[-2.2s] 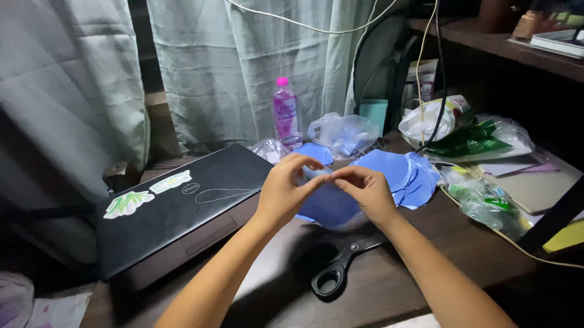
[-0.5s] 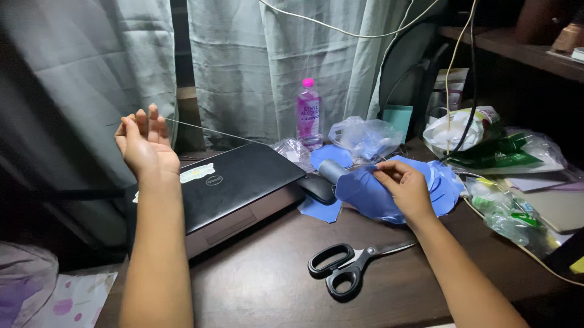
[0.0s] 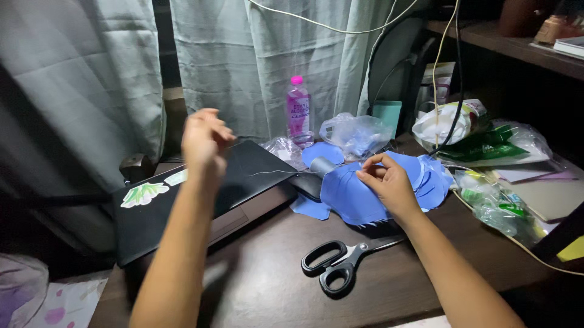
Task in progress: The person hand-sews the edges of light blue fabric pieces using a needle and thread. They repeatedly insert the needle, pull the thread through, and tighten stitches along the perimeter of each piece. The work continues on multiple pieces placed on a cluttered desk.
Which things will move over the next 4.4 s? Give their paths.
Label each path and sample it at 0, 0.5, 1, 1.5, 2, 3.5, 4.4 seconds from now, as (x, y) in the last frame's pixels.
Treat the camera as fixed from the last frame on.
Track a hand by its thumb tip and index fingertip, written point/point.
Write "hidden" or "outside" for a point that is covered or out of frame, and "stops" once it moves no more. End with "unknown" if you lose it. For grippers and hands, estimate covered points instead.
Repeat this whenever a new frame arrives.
light blue fabric piece: (351, 194) (356, 197) (359, 194) (366, 191) (366, 192) (375, 183) (352, 195)
sewing needle with thread: (217, 117) (340, 191) (333, 192) (299, 190) (286, 166) (191, 135) hidden
left hand: (211, 115)/(213, 111) (343, 194)/(335, 187) (337, 194)/(324, 209) (303, 191)/(291, 205) (290, 168)/(279, 170) (188, 127)/(191, 140) (319, 177)/(323, 159)
right hand: (359, 175)/(364, 167) (357, 178)/(360, 170) (365, 175)/(362, 168) (377, 170)/(371, 163) (379, 173)/(371, 166) (400, 171)/(389, 164) (372, 183)/(363, 185)

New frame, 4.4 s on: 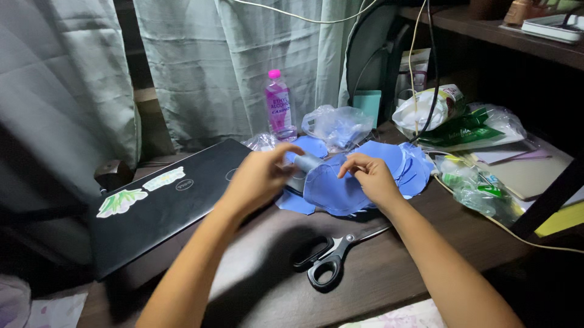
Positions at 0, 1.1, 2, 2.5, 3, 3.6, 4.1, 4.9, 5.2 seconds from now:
sewing needle with thread: hidden (331, 202) (305, 171) (279, 148) (296, 164) (222, 133) (183, 127) (179, 131) (162, 130)
left hand: (296, 171)/(299, 153) (324, 210)/(331, 204) (310, 172)/(299, 186) (283, 151)/(282, 158) (296, 165)/(295, 181) (224, 130)/(220, 148) (182, 120)/(184, 139) (178, 122)/(172, 144) (162, 123)/(158, 145)
right hand: (352, 174)/(343, 176) (363, 168)/(341, 154) (349, 167)/(335, 151) (351, 166)/(342, 143) (349, 166)/(341, 143) (348, 162)/(340, 143) (355, 172)/(351, 172) (346, 164)/(352, 148) (350, 160)/(356, 144)

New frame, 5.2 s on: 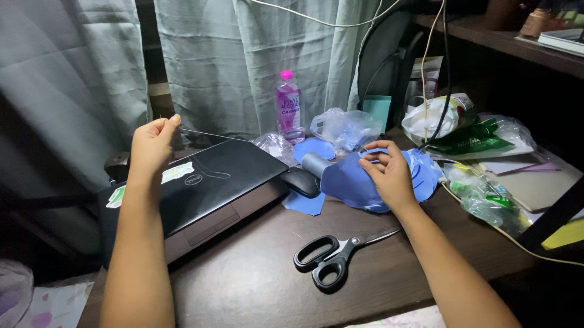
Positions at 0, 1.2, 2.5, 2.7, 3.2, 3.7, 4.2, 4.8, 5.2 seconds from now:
light blue fabric piece: (349, 181) (365, 175) (406, 163) (406, 163) (404, 161) (381, 170) (354, 172) (321, 155) (314, 166)
sewing needle with thread: (177, 124) (172, 138) (74, 168) (79, 171) (32, 177) (29, 162) (151, 116) (292, 125) (295, 134)
left hand: (177, 117)/(172, 138) (170, 135)/(155, 155) (56, 160)/(78, 159) (59, 162)/(80, 162) (7, 162)/(31, 166) (6, 152)/(27, 150) (140, 114)/(153, 110) (274, 144)/(288, 123) (293, 141)/(296, 133)
right hand: (362, 163)/(368, 147) (385, 162)/(384, 153) (422, 154)/(427, 142) (421, 156)/(428, 143) (426, 156)/(430, 144) (401, 153)/(406, 141) (362, 153)/(362, 145) (331, 132)/(328, 127) (327, 148)/(323, 141)

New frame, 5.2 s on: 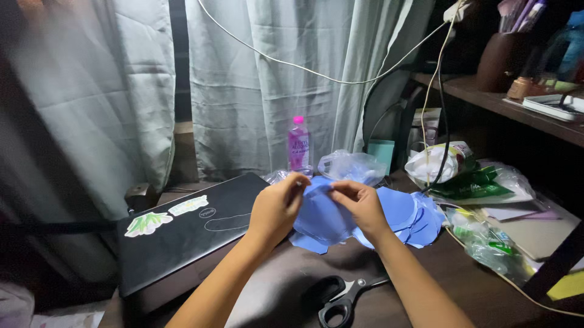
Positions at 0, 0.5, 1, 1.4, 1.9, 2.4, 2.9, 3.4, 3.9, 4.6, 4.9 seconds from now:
light blue fabric piece: (321, 212) (323, 214) (325, 218) (323, 221) (321, 221) (319, 219) (319, 223) (318, 226) (320, 224) (317, 230) (321, 223)
sewing needle with thread: (306, 183) (314, 191) (316, 195) (319, 196) (317, 199) (317, 198) (315, 198) (315, 199) (317, 198) (321, 202) (297, 183)
left hand: (303, 189)/(306, 182) (306, 194)/(311, 191) (308, 200)/(316, 196) (317, 197)/(310, 201) (315, 202)/(307, 201) (314, 203)/(310, 200) (313, 202)/(307, 200) (312, 201)/(306, 211) (314, 203)/(311, 199) (316, 207)/(316, 203) (297, 179)/(300, 177)
right hand: (333, 195)/(330, 188) (341, 204)/(340, 201) (335, 200)/(335, 197) (328, 203)/(333, 192) (327, 205)/(327, 191) (326, 206)/(325, 189) (326, 204)/(326, 187) (325, 206)/(327, 187) (327, 207)/(330, 189) (323, 212)/(319, 200) (325, 208)/(323, 205)

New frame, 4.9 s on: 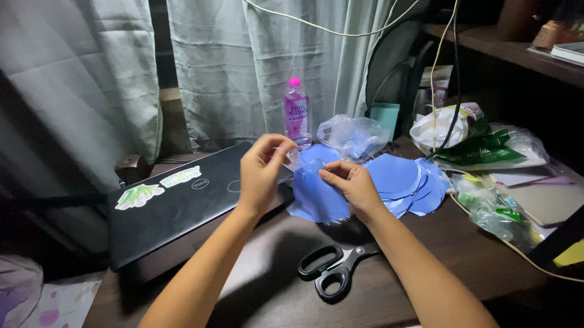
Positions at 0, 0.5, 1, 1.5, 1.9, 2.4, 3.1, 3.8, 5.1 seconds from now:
light blue fabric piece: (318, 191) (338, 184) (351, 179) (350, 177) (350, 179) (356, 182) (365, 177) (373, 177) (392, 165)
sewing needle with thread: (290, 149) (192, 108) (115, 110) (69, 120) (51, 128) (45, 143) (21, 146) (42, 99) (7, 112)
left hand: (290, 143)/(293, 141) (194, 107)/(204, 108) (111, 110)/(119, 99) (72, 123)/(74, 112) (51, 133)/(48, 120) (48, 145)/(40, 133) (38, 154)/(36, 138) (37, 113)/(46, 105) (9, 121)/(21, 114)
right hand: (323, 175)/(321, 173) (341, 165)/(340, 164) (357, 157)/(356, 156) (363, 154)/(362, 154) (362, 158)/(361, 156) (368, 159)/(368, 158) (381, 155)/(381, 154) (389, 154)/(391, 153) (409, 149)/(415, 145)

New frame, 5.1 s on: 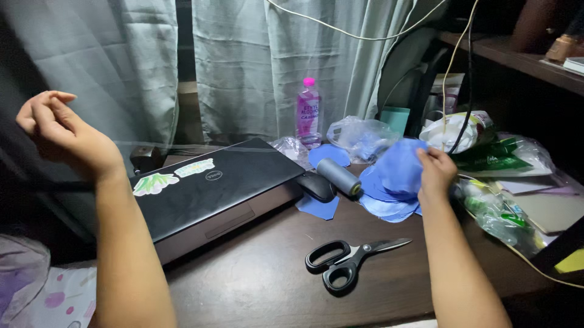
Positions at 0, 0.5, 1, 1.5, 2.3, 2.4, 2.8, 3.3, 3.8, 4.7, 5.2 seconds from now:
light blue fabric piece: (401, 168) (372, 170) (386, 166) (406, 168) (405, 168) (398, 165) (368, 168) (346, 180) (343, 180) (341, 184) (337, 187)
sewing needle with thread: (49, 94) (61, 89) (45, 95) (42, 104) (60, 111) (81, 105) (233, 99) (331, 163) stops
left hand: (51, 102)/(61, 96) (56, 101)/(74, 102) (45, 113)/(51, 99) (34, 116)/(51, 113) (53, 114)/(68, 111) (80, 107)/(94, 110) (230, 105)/(237, 96) (331, 168)/(330, 164) stops
right hand: (419, 152)/(426, 148) (385, 160)/(381, 156) (406, 147)/(410, 144) (430, 154)/(437, 153) (430, 154)/(434, 152) (421, 148)/(423, 145) (376, 150)/(375, 144) (352, 162)/(351, 155) (350, 163)/(348, 158) (348, 166)/(344, 160) (341, 171)/(339, 165)

